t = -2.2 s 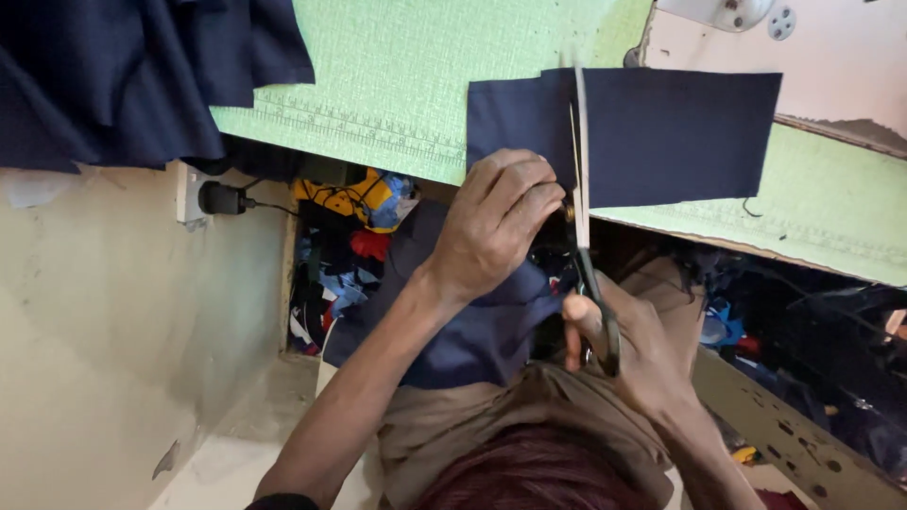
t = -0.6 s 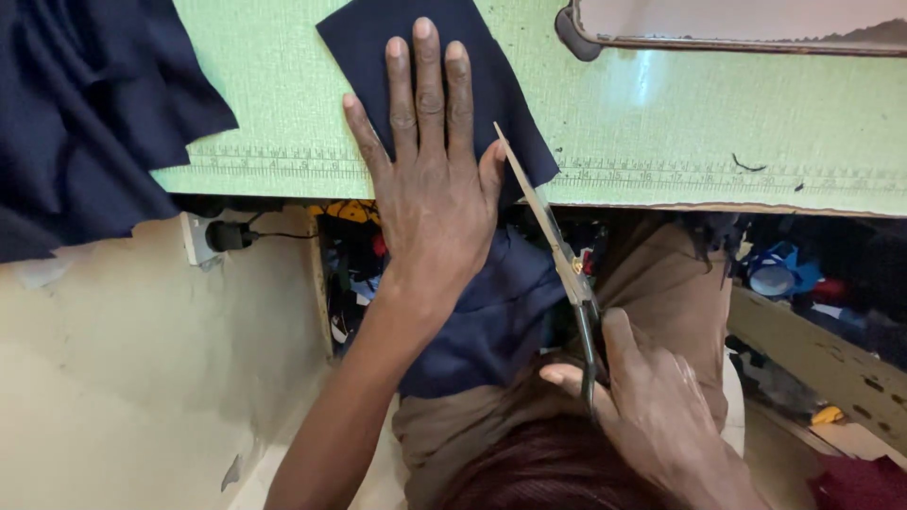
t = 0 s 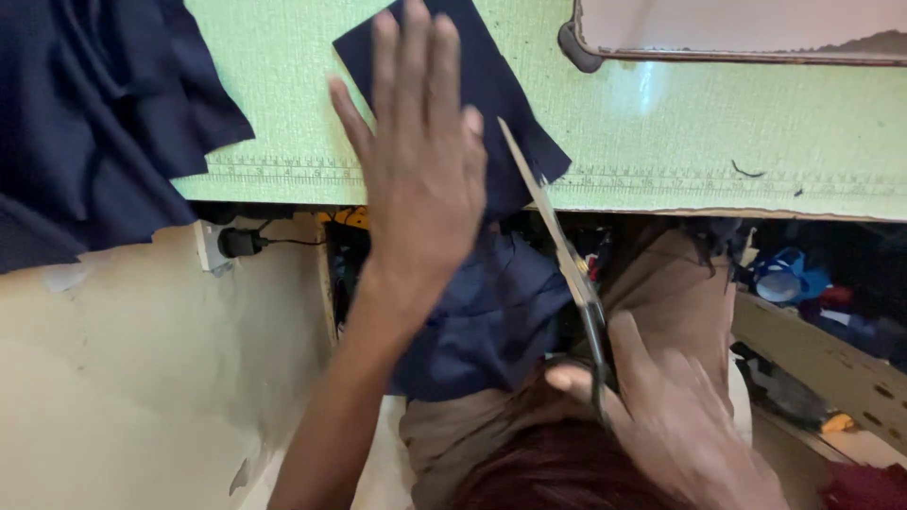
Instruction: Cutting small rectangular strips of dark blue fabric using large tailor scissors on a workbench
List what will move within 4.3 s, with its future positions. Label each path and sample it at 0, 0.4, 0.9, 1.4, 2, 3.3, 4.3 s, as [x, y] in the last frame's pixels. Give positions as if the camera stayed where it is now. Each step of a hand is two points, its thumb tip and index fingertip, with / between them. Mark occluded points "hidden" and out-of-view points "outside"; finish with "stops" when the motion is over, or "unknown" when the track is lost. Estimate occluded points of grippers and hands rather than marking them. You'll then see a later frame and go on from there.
large black-handled tailor scissors: [574, 273] [556, 250] [536, 233] [525, 197] [669, 264] outside hidden
dark blue fabric piece: [456, 113] [454, 119] [446, 134] [444, 143] [471, 147] [463, 93] hidden
left hand: [476, 107]/[446, 28] [472, 74]/outside [476, 113]/[444, 35] [484, 132]/[446, 52] [457, 61]/[458, 49] [413, 44]/[437, 43] unknown
right hand: [553, 379]/[613, 356] [548, 364]/[607, 341] [521, 336]/[588, 322] [503, 301]/[575, 296] [632, 313]/[599, 332] [847, 188]/[887, 169] [458, 31]/[473, 42]

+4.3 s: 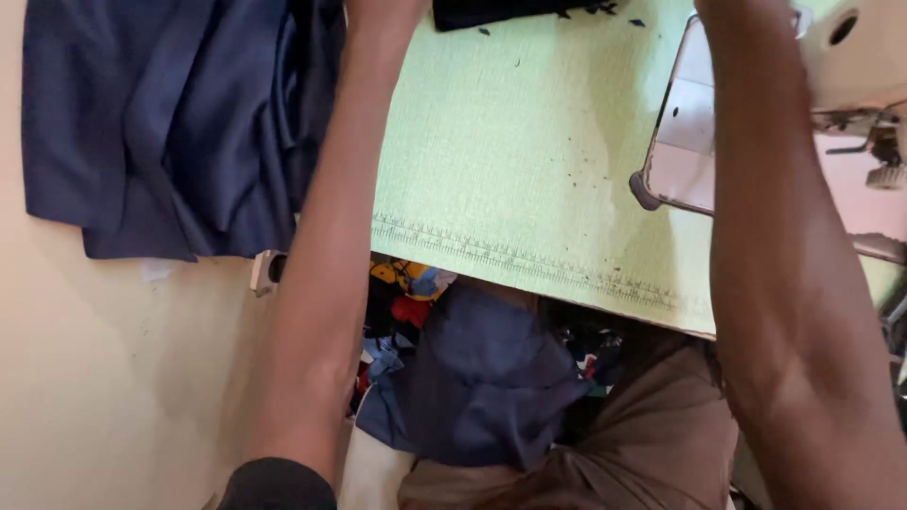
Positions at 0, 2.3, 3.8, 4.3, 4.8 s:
dark blue fabric piece: [482, 375] [593, 368] [542, 174] [554, 171] [543, 195]
right hand: [560, 163]/[568, 172] [606, 495]/[614, 419] [581, 271]/[605, 261] [584, 266]/[608, 252] [591, 328]/[628, 273]

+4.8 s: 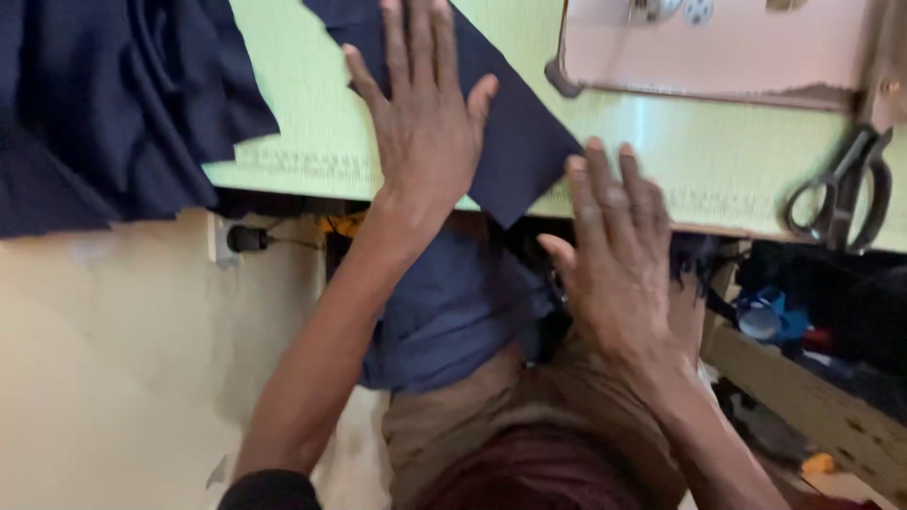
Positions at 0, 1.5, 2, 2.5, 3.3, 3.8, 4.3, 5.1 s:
large black-handled tailor scissors: [867, 130] [867, 130] [867, 130] [867, 130] [633, 359] [527, 299] [522, 275] [501, 227]
dark blue fabric piece: [475, 106] [460, 145] [457, 139] [476, 138] [552, 158] [537, 149] [534, 145] [543, 141]
left hand: [502, 71]/[445, 1] [327, 148]/[355, 132] [335, 143]/[354, 127] [405, 174]/[401, 171] [495, 199]/[487, 202] [491, 196]/[486, 200] [491, 199]/[485, 200] [486, 223]/[481, 222]
right hand: [541, 240]/[561, 171] [614, 176]/[562, 175] [603, 174]/[561, 175] [622, 161]/[618, 170] [621, 429]/[604, 463] [523, 388]/[531, 392] [519, 357]/[526, 378] [505, 305]/[524, 345]

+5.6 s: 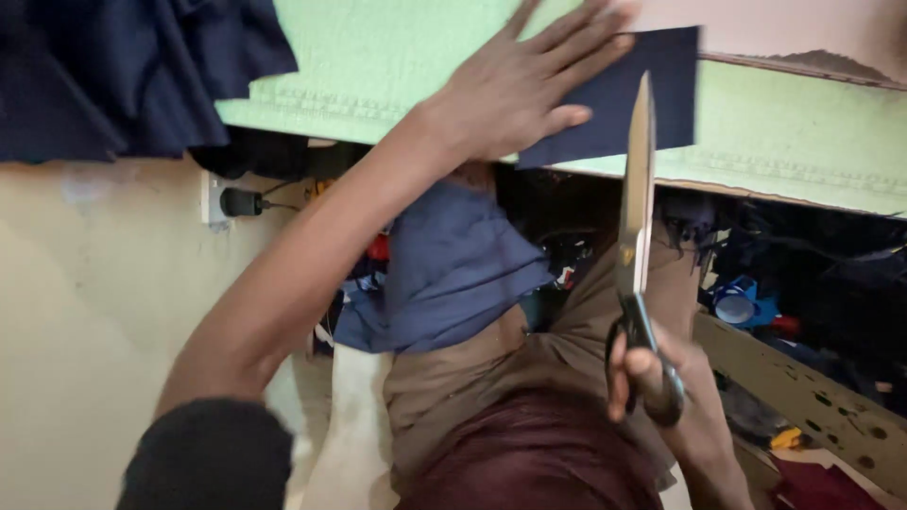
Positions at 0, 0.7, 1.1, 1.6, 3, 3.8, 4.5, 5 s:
large black-handled tailor scissors: [635, 258] [567, 247] [567, 221] [575, 228] [535, 154] [631, 206] [611, 147] [851, 83]
dark blue fabric piece: [609, 99] [475, 66] [475, 70] [478, 73] [470, 85] [498, 101] [516, 93] [501, 23]
left hand: [593, 117]/[625, 39] [529, 103]/[495, 27] [528, 104]/[495, 31] [523, 102]/[499, 26] [507, 93]/[490, 13] [493, 9]/outside [527, 29]/outside outside
right hand: [628, 351]/[608, 369] [549, 334]/[588, 333] [544, 316]/[602, 303] [564, 320]/[607, 320] [502, 247]/[565, 249] [606, 295]/[607, 320] [599, 241]/[661, 231] [783, 165]/[824, 148]

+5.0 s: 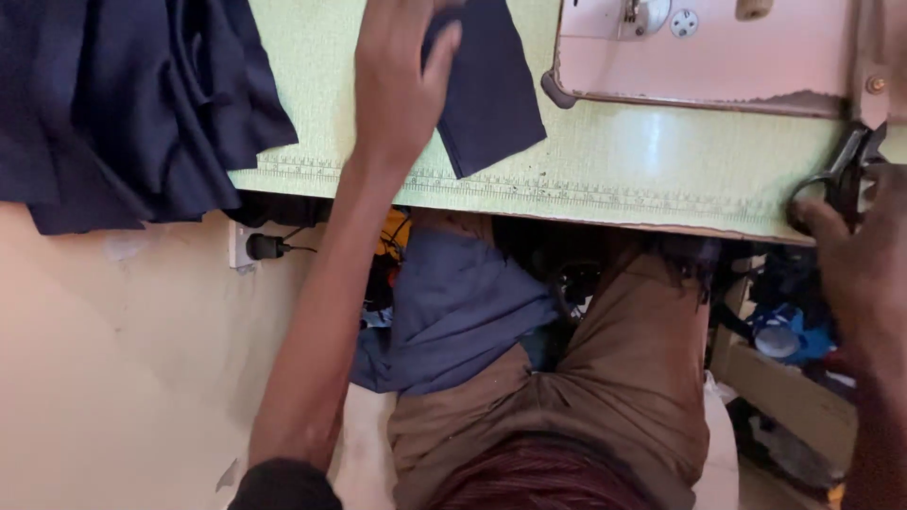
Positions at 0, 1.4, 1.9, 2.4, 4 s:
large black-handled tailor scissors: [864, 116] [839, 156] stops
dark blue fabric piece: [461, 312] [461, 312] [457, 305] [471, 312] [504, 243]
right hand: [800, 200]/[845, 182] [540, 208]/[546, 225] [513, 330]/[512, 301] [535, 394]/[546, 379] [538, 361]/[549, 323]

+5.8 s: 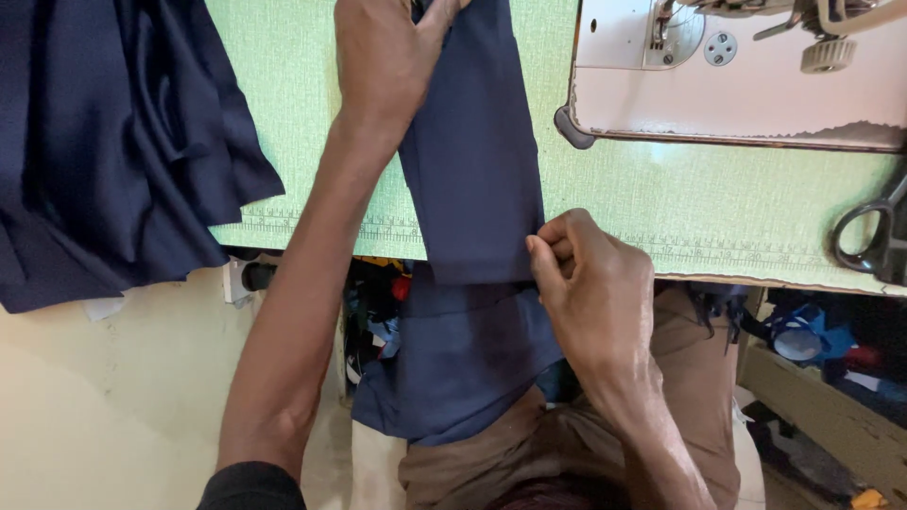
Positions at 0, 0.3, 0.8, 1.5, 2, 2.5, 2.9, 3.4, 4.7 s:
large black-handled tailor scissors: [882, 213] [882, 213] [882, 213] [882, 213] [882, 213] [881, 214] [881, 216] [880, 217] [536, 355]
dark blue fabric piece: [475, 149] [477, 149] [483, 165] [472, 199] [460, 211] [465, 216] [466, 211] [561, 217] [553, 219]
left hand: outside/[422, 19] outside [518, 151]/[472, 73] [378, 193]/[375, 187] [359, 215]/[364, 209] [325, 219]/[357, 201] [327, 224]/[358, 202] [507, 262]/[508, 255] [516, 262]/[511, 261]
right hand: [533, 243]/[543, 248] [532, 239]/[548, 235] [556, 297]/[569, 223] [641, 248]/[609, 223] [615, 242]/[580, 228] [610, 235]/[573, 230] [607, 232]/[575, 230] [879, 221]/[879, 243] [543, 443]/[549, 437]

